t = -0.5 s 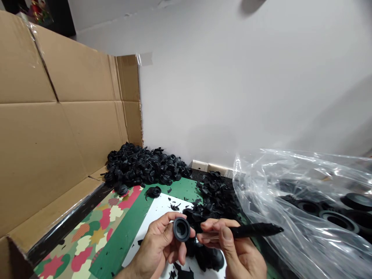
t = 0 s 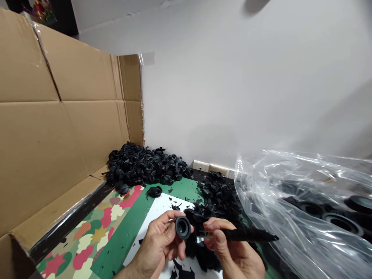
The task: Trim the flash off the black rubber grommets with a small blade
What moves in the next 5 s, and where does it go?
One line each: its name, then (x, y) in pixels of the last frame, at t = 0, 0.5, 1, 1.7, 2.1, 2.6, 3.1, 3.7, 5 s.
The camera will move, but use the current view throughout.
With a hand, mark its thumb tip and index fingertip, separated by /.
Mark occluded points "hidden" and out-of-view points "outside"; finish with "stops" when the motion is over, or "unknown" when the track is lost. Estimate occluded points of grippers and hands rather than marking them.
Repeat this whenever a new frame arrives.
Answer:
black-handled trimming blade: (239, 235) (204, 231) (181, 243) (227, 222) (229, 228) (216, 231) (198, 234) (207, 229) (187, 244)
left hand: (182, 221)/(184, 219) (181, 220)/(182, 218) (186, 226)/(184, 222) (180, 216)/(189, 224) (182, 217)/(188, 224) (181, 217)/(187, 223) (184, 223)/(188, 224) (182, 221)/(189, 225) (187, 231)/(186, 226)
right hand: (216, 229)/(209, 230) (194, 232)/(187, 236) (194, 245)/(183, 246) (217, 220)/(214, 231) (214, 223)/(212, 224) (197, 228)/(195, 239) (187, 234)/(182, 243) (205, 232)/(202, 239) (193, 242)/(190, 247)

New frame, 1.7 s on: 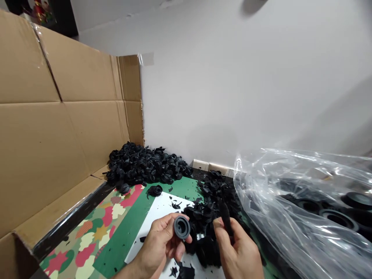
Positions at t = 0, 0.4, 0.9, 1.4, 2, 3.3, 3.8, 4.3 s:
black-handled trimming blade: (226, 219) (228, 225) (215, 228) (198, 231) (206, 227) (187, 241) (219, 226) (215, 227)
left hand: (180, 214)/(188, 221) (182, 215)/(188, 222) (181, 215)/(187, 221) (184, 221)/(188, 222) (182, 218)/(189, 223) (187, 228)/(186, 224) (179, 215)/(186, 224) (180, 217)/(188, 221)
right hand: (216, 217)/(213, 228) (214, 220)/(211, 221) (197, 225)/(195, 237) (187, 231)/(182, 240) (205, 229)/(202, 236) (193, 239)/(190, 244) (207, 219)/(206, 235) (198, 223)/(197, 234)

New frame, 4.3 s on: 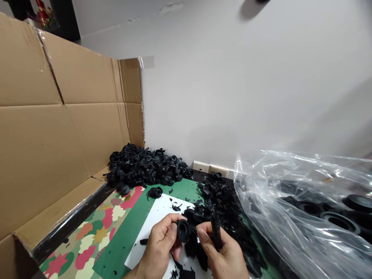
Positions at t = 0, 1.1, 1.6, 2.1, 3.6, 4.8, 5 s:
black-handled trimming blade: (216, 229) (213, 230) (212, 230) (211, 228) (223, 226) (219, 235) (218, 236)
ribbed black rubber grommet: (184, 230) (188, 237) (187, 240) (187, 238) (185, 234) stops
left hand: (180, 219)/(188, 223) (189, 244)/(186, 227) (186, 241)/(185, 227) (189, 245)/(186, 228) (185, 242)/(183, 228) (182, 239)/(181, 233) (183, 241)/(180, 234)
right hand: (199, 225)/(197, 236) (194, 231)/(201, 249) (194, 232)/(196, 250) (193, 231)/(197, 250) (202, 226)/(200, 236) (207, 227)/(200, 232) (209, 231)/(199, 234)

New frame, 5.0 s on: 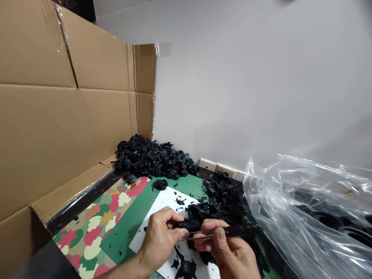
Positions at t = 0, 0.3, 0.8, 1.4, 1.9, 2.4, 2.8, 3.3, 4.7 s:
black-handled trimming blade: (224, 232) (225, 238) (233, 237) (223, 242) (212, 260) (259, 248) (242, 228) (222, 221) (220, 246)
ribbed black rubber grommet: (188, 226) (187, 226) (186, 226) (184, 229) (181, 229) (188, 234) (187, 229) (186, 228) (182, 230)
left hand: (186, 231)/(183, 225) (188, 232)/(182, 226) (186, 231)/(184, 227) (193, 234)/(186, 232) (192, 230)/(184, 231) (188, 242)/(187, 235) (188, 237)/(184, 229) (188, 233)/(182, 226) (192, 235)/(184, 233)
right hand: (216, 225)/(203, 227) (200, 234)/(199, 232) (204, 228)/(203, 227) (196, 234)/(197, 232) (190, 241)/(182, 239) (220, 225)/(220, 224) (221, 222)/(214, 227) (208, 221)/(201, 224) (196, 238)/(193, 234)

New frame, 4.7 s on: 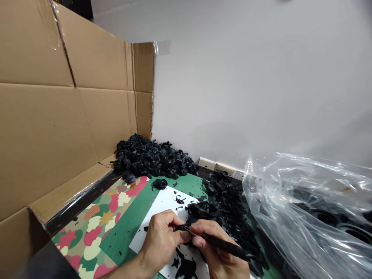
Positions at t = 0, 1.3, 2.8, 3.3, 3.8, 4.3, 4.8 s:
black-handled trimming blade: (221, 245) (211, 218) (211, 220) (210, 221) (207, 220) (231, 219) (234, 237)
ribbed black rubber grommet: (183, 229) (191, 228) (190, 227) (189, 229) (187, 227) (180, 223) (180, 223)
left hand: (192, 234)/(184, 233) (192, 228)/(187, 224) (189, 234)/(189, 220) (188, 234)/(188, 222) (189, 231)/(190, 224) (186, 225)/(187, 226) (187, 225)/(186, 227)
right hand: (197, 238)/(193, 233) (195, 222)/(198, 235) (198, 224)/(200, 237) (197, 224)/(199, 238) (195, 223)/(196, 239) (221, 221)/(210, 218) (205, 230)/(209, 226)

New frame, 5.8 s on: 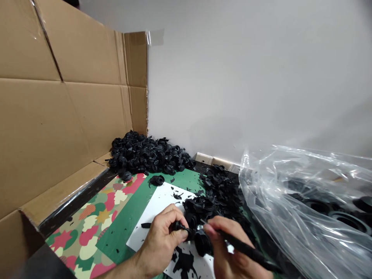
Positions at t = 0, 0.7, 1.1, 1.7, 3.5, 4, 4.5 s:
black-handled trimming blade: (243, 248) (230, 229) (228, 230) (243, 218) hidden (366, 260) (244, 247)
black rubber grommet with flash: hidden hidden hidden (202, 245) (202, 245) (196, 234) (196, 220)
left hand: (186, 229)/(187, 231) (185, 226)/(184, 227) (183, 227)/(184, 226) (184, 226)/(183, 226) (204, 224)/(209, 223) (199, 245)/(198, 230) (195, 228)/(187, 216)
right hand: (209, 222)/(207, 228) (201, 222)/(204, 221) (199, 224)/(200, 225) (221, 212)/(218, 215) unknown

